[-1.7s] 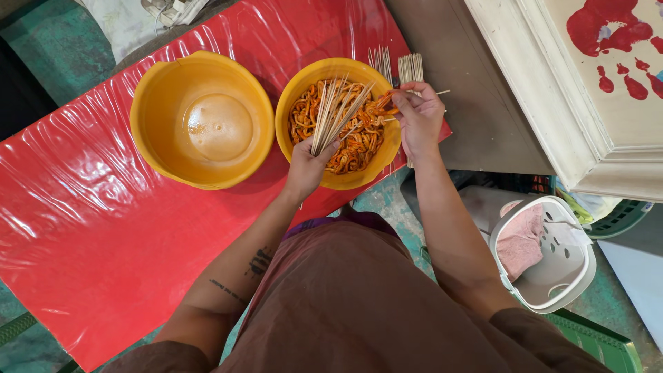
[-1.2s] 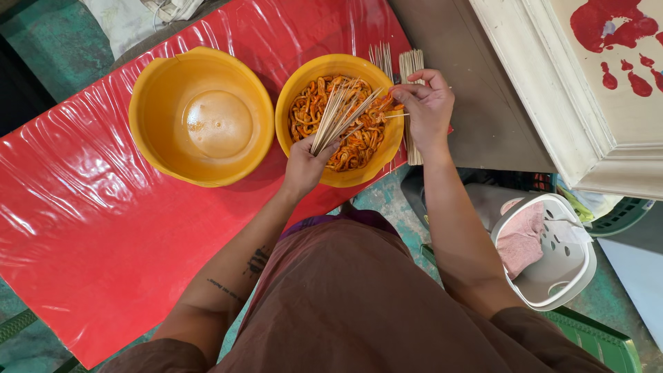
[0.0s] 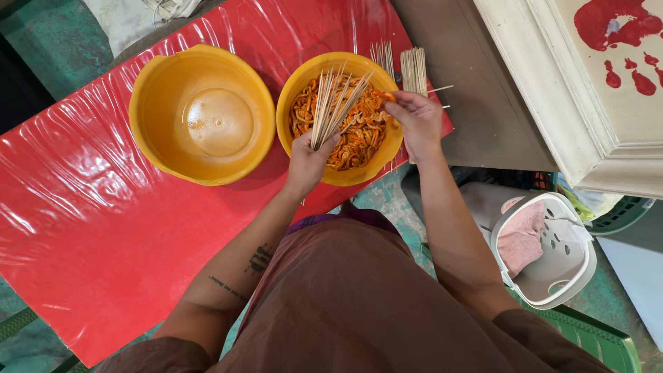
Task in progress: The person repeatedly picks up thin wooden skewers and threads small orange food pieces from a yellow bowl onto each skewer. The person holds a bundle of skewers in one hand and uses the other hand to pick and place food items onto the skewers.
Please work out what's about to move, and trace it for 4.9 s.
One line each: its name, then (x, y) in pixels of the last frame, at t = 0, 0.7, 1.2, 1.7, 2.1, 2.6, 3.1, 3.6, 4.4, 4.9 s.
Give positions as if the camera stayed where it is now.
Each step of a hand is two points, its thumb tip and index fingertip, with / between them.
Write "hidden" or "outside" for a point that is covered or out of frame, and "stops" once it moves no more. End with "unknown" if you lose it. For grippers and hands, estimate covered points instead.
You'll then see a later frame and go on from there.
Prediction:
left hand: (337, 137)/(340, 133) (337, 143)/(338, 137) (339, 143)/(342, 137) (337, 141)/(340, 135) (338, 144)/(339, 138) (340, 142)/(343, 137) (340, 144)/(344, 139) (346, 143)/(349, 141) (349, 145)/(351, 147) (348, 141)/(352, 147)
right hand: (388, 105)/(391, 89) (399, 91)/(401, 83) (386, 105)/(386, 93) (402, 97)/(403, 87) (397, 95)/(399, 84) (403, 97)/(406, 86) (400, 96)/(402, 87) (377, 108)/(376, 97) (394, 85)/(386, 81) (366, 112)/(365, 100)

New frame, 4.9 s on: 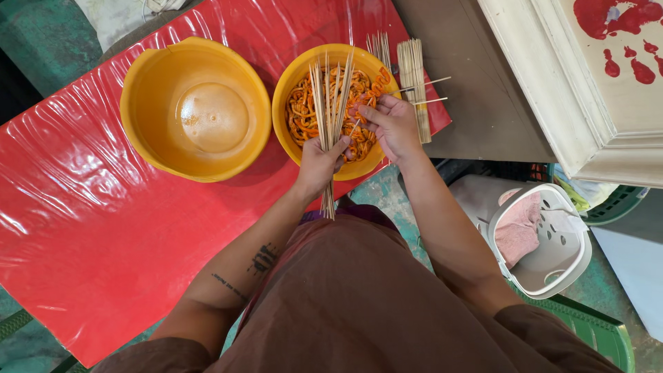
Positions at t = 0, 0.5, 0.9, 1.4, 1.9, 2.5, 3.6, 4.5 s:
bundle of wooden skewers: (329, 127) (331, 127) (333, 127) (333, 127) (332, 126) (332, 126) (330, 124) (294, 124)
single wooden skewer: (363, 113) (363, 111) (367, 110) (368, 111) (368, 111) (368, 110) (361, 110) (318, 100)
orange marinated food strip: (375, 91) (374, 91) (379, 91) (381, 91) (382, 90) (381, 90) (375, 93) (321, 88)
left hand: (346, 138)/(350, 143) (347, 138)/(348, 147) (349, 140)/(351, 149) (351, 137)/(352, 148) (350, 137)/(352, 146) (347, 137)/(351, 143) (345, 137)/(348, 140) (308, 129)/(316, 133)
right hand: (363, 108)/(363, 95) (357, 123)/(356, 109) (364, 112)/(363, 103) (371, 106)/(369, 97) (378, 98)/(375, 94) (378, 99)/(377, 90) (387, 86)/(381, 84) (357, 138)/(359, 132)

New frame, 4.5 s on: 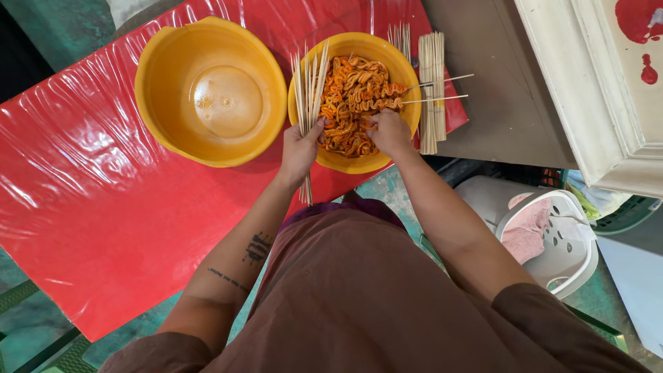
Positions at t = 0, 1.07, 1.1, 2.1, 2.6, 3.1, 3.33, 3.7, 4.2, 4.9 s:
bundle of wooden skewers: (308, 114) (359, 106) (359, 106) (344, 107) (330, 108) (334, 110) (337, 111) (336, 114) (333, 115) (332, 120)
single wooden skewer: (334, 91) (388, 91) (389, 91) (372, 90) (360, 88) (365, 89) (369, 92) (371, 95) (370, 100) (371, 107)
orange marinated food strip: (337, 79) (398, 77) (398, 77) (382, 69) (373, 58) (380, 57) (385, 60) (387, 68) hidden hidden
orange marinated food strip: (367, 123) (373, 122) (373, 121) (370, 126) (375, 107) (376, 103) (382, 95) (386, 91) (394, 87) (401, 85)
left hand: (322, 120)/(329, 125) (372, 125)/(371, 127) (372, 124)/(371, 127) (364, 119)/(361, 123) (349, 116)/(353, 114) (354, 117)/(359, 118) (355, 120)/(362, 120) (355, 125)/(359, 126) (350, 126)/(355, 130) (349, 135)/(351, 140)
right hand: (368, 133)/(371, 126) (377, 123)/(376, 124) (376, 123)/(376, 123) (362, 131)/(370, 113) (386, 108)/(386, 101) (380, 108)/(382, 99) (389, 99)/(391, 92) (394, 93)/(395, 86) (404, 89)/(405, 81) (413, 76)/(409, 75)

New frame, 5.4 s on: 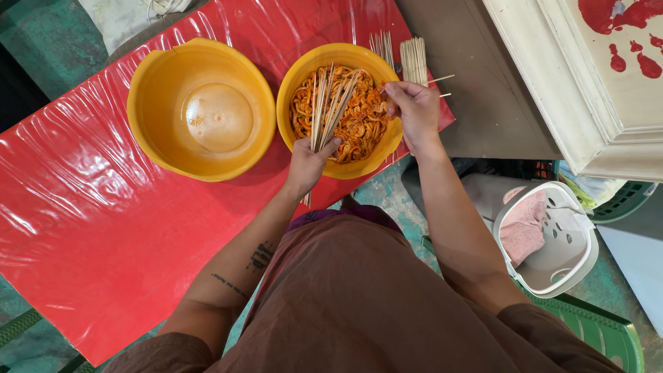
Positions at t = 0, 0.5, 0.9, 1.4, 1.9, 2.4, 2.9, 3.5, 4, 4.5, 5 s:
bundle of wooden skewers: (322, 126) (317, 124) (324, 127) (324, 125) (321, 124) (326, 126) (319, 127) (324, 123) (327, 123) (322, 119) (321, 146)
single wooden skewer: (358, 114) (357, 110) (361, 115) (362, 115) (360, 110) (361, 107) (350, 103) (355, 101) (361, 103) (364, 98) (404, 76)
orange marinated food strip: (384, 94) (390, 87) (391, 89) (393, 94) (386, 89) (389, 97) (380, 97) (359, 98) (365, 92) (366, 96) hidden
left hand: (337, 142)/(339, 143) (334, 136)/(335, 146) (341, 140)/(342, 143) (339, 140)/(342, 142) (338, 138)/(340, 142) (343, 138)/(348, 143) (336, 136)/(342, 139) (342, 130)/(348, 130) (344, 134)/(348, 133) (336, 123)/(346, 127) (327, 160)/(331, 163)
right hand: (389, 87)/(383, 86) (398, 88)/(402, 75) (401, 82)/(409, 72) (398, 84)/(404, 72) (390, 91)/(392, 80) (393, 83)/(392, 82) (391, 89)/(384, 89) (355, 108)/(356, 108) (372, 93)/(369, 86) (377, 87)/(380, 80) (365, 95)/(354, 89)

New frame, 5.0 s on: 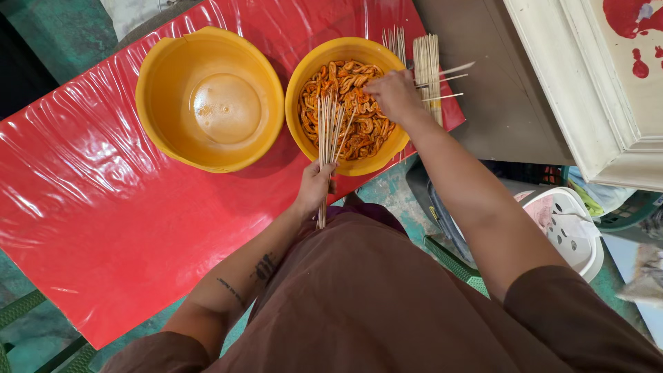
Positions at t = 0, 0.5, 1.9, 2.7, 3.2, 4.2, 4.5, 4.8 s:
bundle of wooden skewers: (327, 147) (312, 120) (343, 124) (340, 118) (346, 120) stops
single wooden skewer: (346, 133) (339, 104) (376, 123) (375, 117) (378, 121) stops
orange marinated food strip: hidden (357, 145) (394, 108) (390, 109) (399, 104) (397, 108) (389, 111) (399, 98)
left hand: (332, 162)/(337, 164) (322, 137)/(324, 129) (353, 144)/(353, 144) (353, 139)/(357, 137) (355, 141)/(359, 140) (357, 144)/(361, 142) (360, 139)/(364, 136) (363, 143)/(368, 139)
right hand: (375, 96)/(364, 90) (354, 153)/(353, 142) (406, 100)/(395, 101) (397, 117)/(389, 105) (412, 99)/(414, 89) (398, 111)/(402, 89) (399, 111)/(400, 105) (414, 98)/(415, 88)

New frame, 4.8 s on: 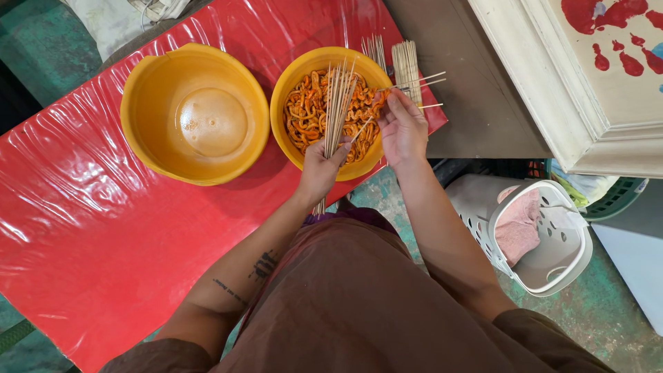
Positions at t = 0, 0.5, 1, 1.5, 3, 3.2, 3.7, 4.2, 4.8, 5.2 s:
bundle of wooden skewers: (334, 128) (333, 130) (337, 132) (344, 131) (312, 118) (310, 119) (320, 129) (338, 119) (322, 122) (293, 114)
single wooden skewer: (364, 126) (365, 127) (364, 134) (369, 128) (337, 97) (335, 97) (339, 108) (363, 106) (340, 97) (303, 95)
orange marinated food strip: (380, 100) (384, 108) (381, 116) (378, 110) (332, 115) (330, 116) (334, 124) (355, 120) (338, 114) (304, 108)
orange marinated food strip: hidden hidden hidden hidden hidden (353, 127) (350, 136) (352, 144) (349, 132) (353, 126)
left hand: (348, 146)/(353, 142) (346, 148)/(351, 144) (346, 150)/(351, 148) (357, 148)/(363, 152) (325, 131)/(330, 131) (323, 135)/(328, 133) (339, 138)/(340, 148) (353, 145)/(353, 142) (344, 133)/(345, 134) (315, 120)/(316, 124)
right hand: (394, 99)/(395, 90) (393, 102)/(397, 89) (386, 117)/(390, 98) (384, 104)/(377, 100) (358, 123)/(363, 123) (353, 133)/(363, 129) (353, 145)/(358, 140) (358, 139)/(353, 137) (353, 141)/(354, 131) (394, 122)/(395, 116)

